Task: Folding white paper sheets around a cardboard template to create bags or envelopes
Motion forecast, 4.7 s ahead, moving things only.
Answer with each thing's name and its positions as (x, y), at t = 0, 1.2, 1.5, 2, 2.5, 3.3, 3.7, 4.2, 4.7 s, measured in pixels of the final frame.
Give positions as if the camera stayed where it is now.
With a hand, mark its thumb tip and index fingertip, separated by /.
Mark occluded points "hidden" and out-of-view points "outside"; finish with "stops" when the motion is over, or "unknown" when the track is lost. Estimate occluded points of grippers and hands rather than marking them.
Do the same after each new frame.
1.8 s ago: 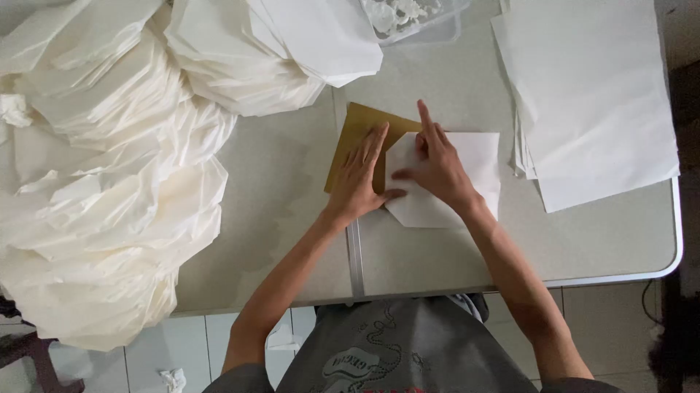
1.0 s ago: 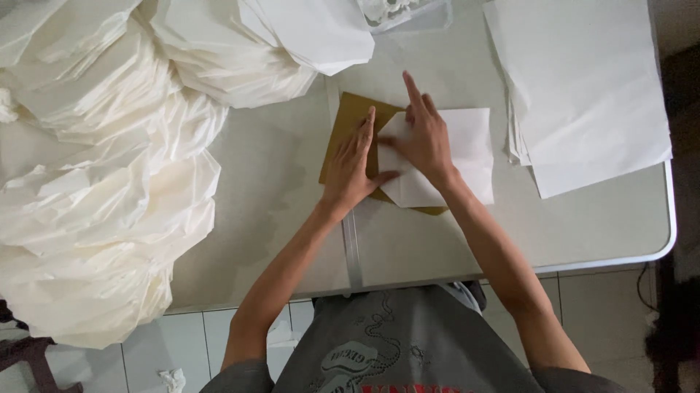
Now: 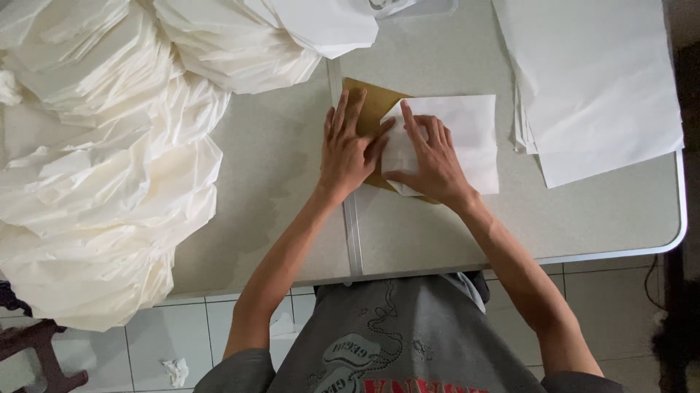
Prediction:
brown cardboard template: (387, 142) (388, 143) (391, 143) (393, 142) (400, 142) (399, 143) (399, 145) (400, 142) (414, 138)
folded white paper bag: (442, 145) (436, 129) (433, 125) (424, 121) (429, 137) (431, 142) (431, 148) (430, 165) (439, 145)
left hand: (387, 137)/(395, 122) (395, 151)/(380, 104) (401, 171)/(367, 99) (394, 153)/(366, 100) (387, 144)/(372, 104) (390, 146)/(366, 101) (389, 148)/(372, 105) (380, 135)/(368, 107) (405, 133)/(388, 94)
right hand: (386, 179)/(402, 105) (403, 205)/(400, 120) (392, 154)/(392, 96) (373, 119)/(375, 68) (384, 116)/(368, 86) (375, 123)/(387, 56) (391, 94)/(396, 54) (402, 124)/(408, 74) (381, 87)/(376, 30)

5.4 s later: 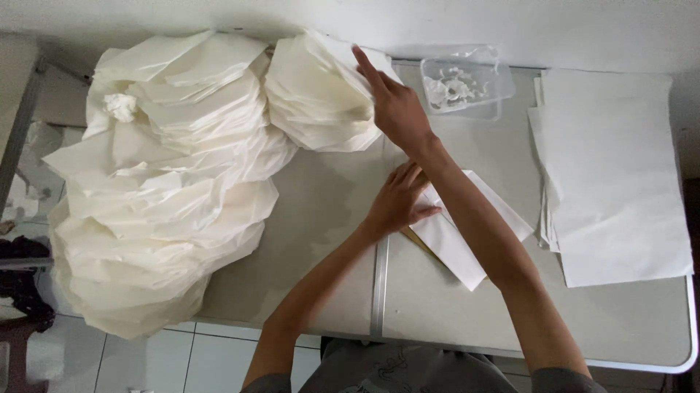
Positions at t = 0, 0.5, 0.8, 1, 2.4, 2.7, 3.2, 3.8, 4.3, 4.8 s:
folded white paper bag: (468, 224) (471, 223) (458, 205) (457, 202) (467, 216) (467, 217) (469, 213) (469, 213) (469, 215) (467, 218)
small bunch of folded white paper bags: (345, 71) (289, 68) stops
left hand: (439, 210)/(437, 169) (430, 205)/(432, 179) (429, 192)/(415, 161) (430, 190)/(414, 159) (420, 205)/(419, 154) (419, 209)/(422, 158) (421, 192)/(410, 194) (420, 193)/(412, 191) (424, 206)/(417, 188) (427, 216)/(422, 160)
right hand: (386, 93)/(361, 52) (295, 131)/(288, 61) (378, 144)/(376, 105) (438, 171)/(441, 146) (418, 195)/(442, 136) (430, 172)/(452, 124) (415, 216)/(439, 155) (410, 228)/(439, 161) (420, 224)/(446, 162) (440, 166)/(457, 125)

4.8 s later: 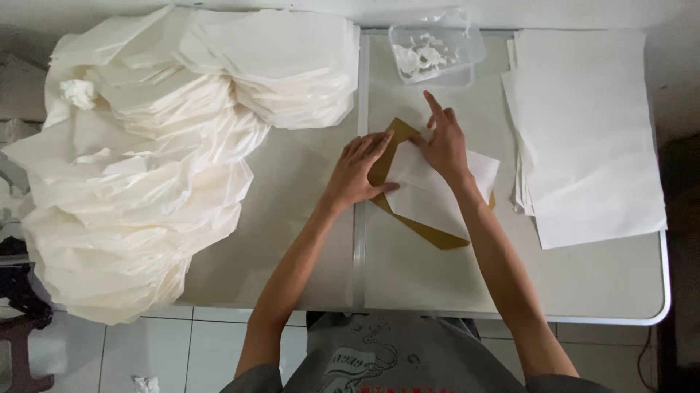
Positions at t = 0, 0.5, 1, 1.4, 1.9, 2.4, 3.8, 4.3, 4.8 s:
folded white paper bag: (441, 188) (442, 186) (439, 182) (436, 176) (437, 177) (440, 180) (397, 131) (302, 32) (306, 41)
left hand: (401, 188)/(393, 131) (401, 187)/(391, 129) (399, 188)/(392, 135) (400, 192)/(394, 132) (398, 192)/(390, 133) (400, 190)/(393, 136) (356, 128)/(355, 132) (304, 84)/(291, 71) (424, 191)/(423, 150)
right hand: (413, 138)/(428, 94) (403, 142)/(423, 89) (401, 166)/(413, 116) (404, 136)/(427, 94) (390, 159)/(409, 110) (394, 171)/(405, 126) (436, 201)/(424, 193) (427, 189)/(424, 182) (485, 163)/(527, 123)

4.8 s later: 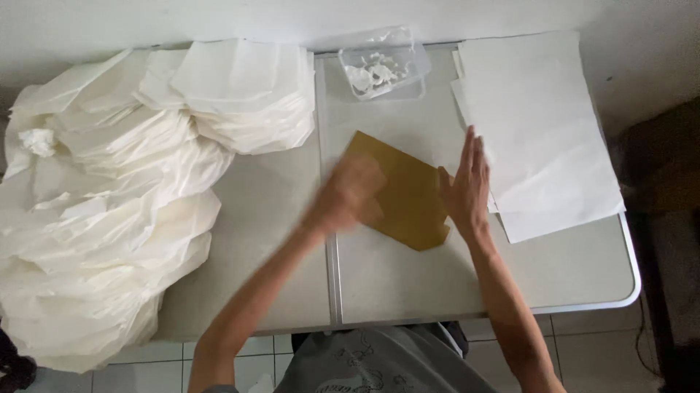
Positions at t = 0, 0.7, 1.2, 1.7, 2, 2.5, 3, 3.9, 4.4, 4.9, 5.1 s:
brown cardboard template: (394, 190) (386, 197) (346, 118) (321, 99) (322, 96) (353, 113) (390, 173) (436, 156) (376, 173) (380, 165) (384, 162)
white paper sheet: (539, 146) (532, 155) (542, 154) (448, 169) (391, 186) (377, 201) (375, 201) (381, 209) (367, 235) stops
left hand: (386, 203)/(380, 163) (423, 267)/(426, 233) (278, 136)/(301, 151) (244, 144)/(269, 139) (246, 149)/(265, 147) (271, 150)/(293, 135) (348, 169)/(377, 170) (373, 219)/(381, 179) (350, 177)/(337, 152) (354, 176)/(336, 146) (345, 175)/(337, 149)
right hand: (443, 169)/(473, 128) (472, 156)/(502, 130) (485, 159)/(493, 135) (405, 202)/(401, 168) (379, 231)/(371, 206) (405, 195)/(429, 151) (438, 167)/(484, 138) (469, 153)/(502, 122) (423, 166)/(441, 132) (425, 171)/(446, 140) (426, 170)/(446, 138)

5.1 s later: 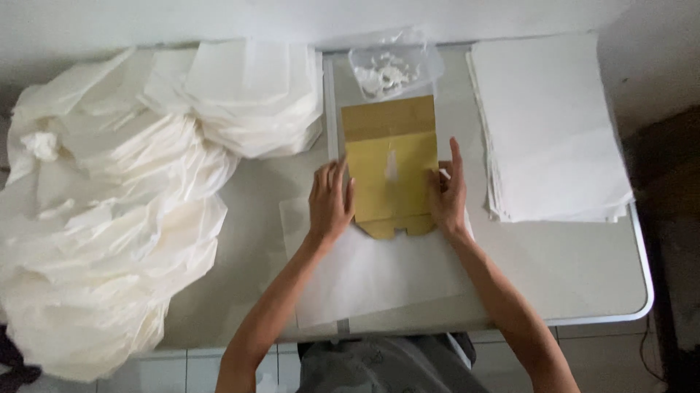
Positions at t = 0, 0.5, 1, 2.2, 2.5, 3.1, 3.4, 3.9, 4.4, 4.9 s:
brown cardboard template: (392, 166) (406, 148) (395, 176) (388, 177) stops
white paper sheet: (374, 254) (382, 208) (385, 204) (386, 205) (386, 205) (387, 204) (385, 205) (379, 206) (374, 207) (372, 206)
left hand: (352, 180)/(344, 154) (358, 188)/(357, 160) (350, 184)/(351, 159) (347, 184)/(347, 162) (348, 184)/(346, 160) (357, 210)/(347, 162) (360, 218)/(347, 164) stops
right hand: (434, 174)/(456, 142) (452, 157)/(481, 125) (437, 176)/(443, 151) (430, 177)/(442, 149) (430, 177)/(441, 148) (458, 170)/(476, 145) (454, 171)/(484, 134) (414, 181)/(442, 129) (413, 180)/(410, 158) (400, 197)/(397, 172)

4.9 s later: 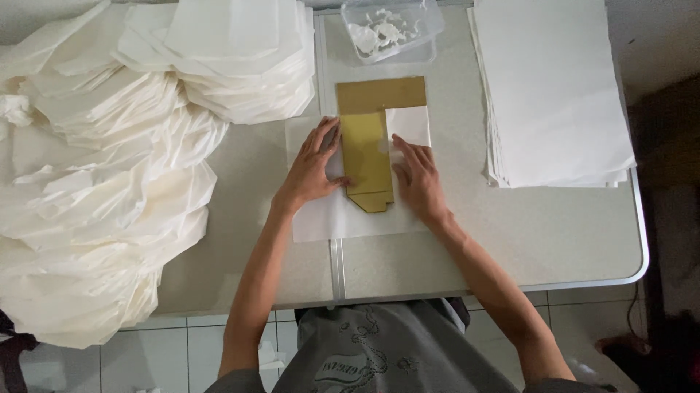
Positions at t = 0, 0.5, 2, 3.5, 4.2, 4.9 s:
left hand: (352, 184)/(344, 131) (386, 146)/(410, 117) (417, 136)/(424, 109) (405, 125)/(405, 120) (401, 125)/(419, 118) (401, 167)/(387, 125)
right hand: (398, 164)/(395, 137) (395, 163)/(411, 122) (453, 117)/(451, 76) (407, 117)/(425, 86) (405, 205)/(400, 177) (371, 92)/(379, 56)

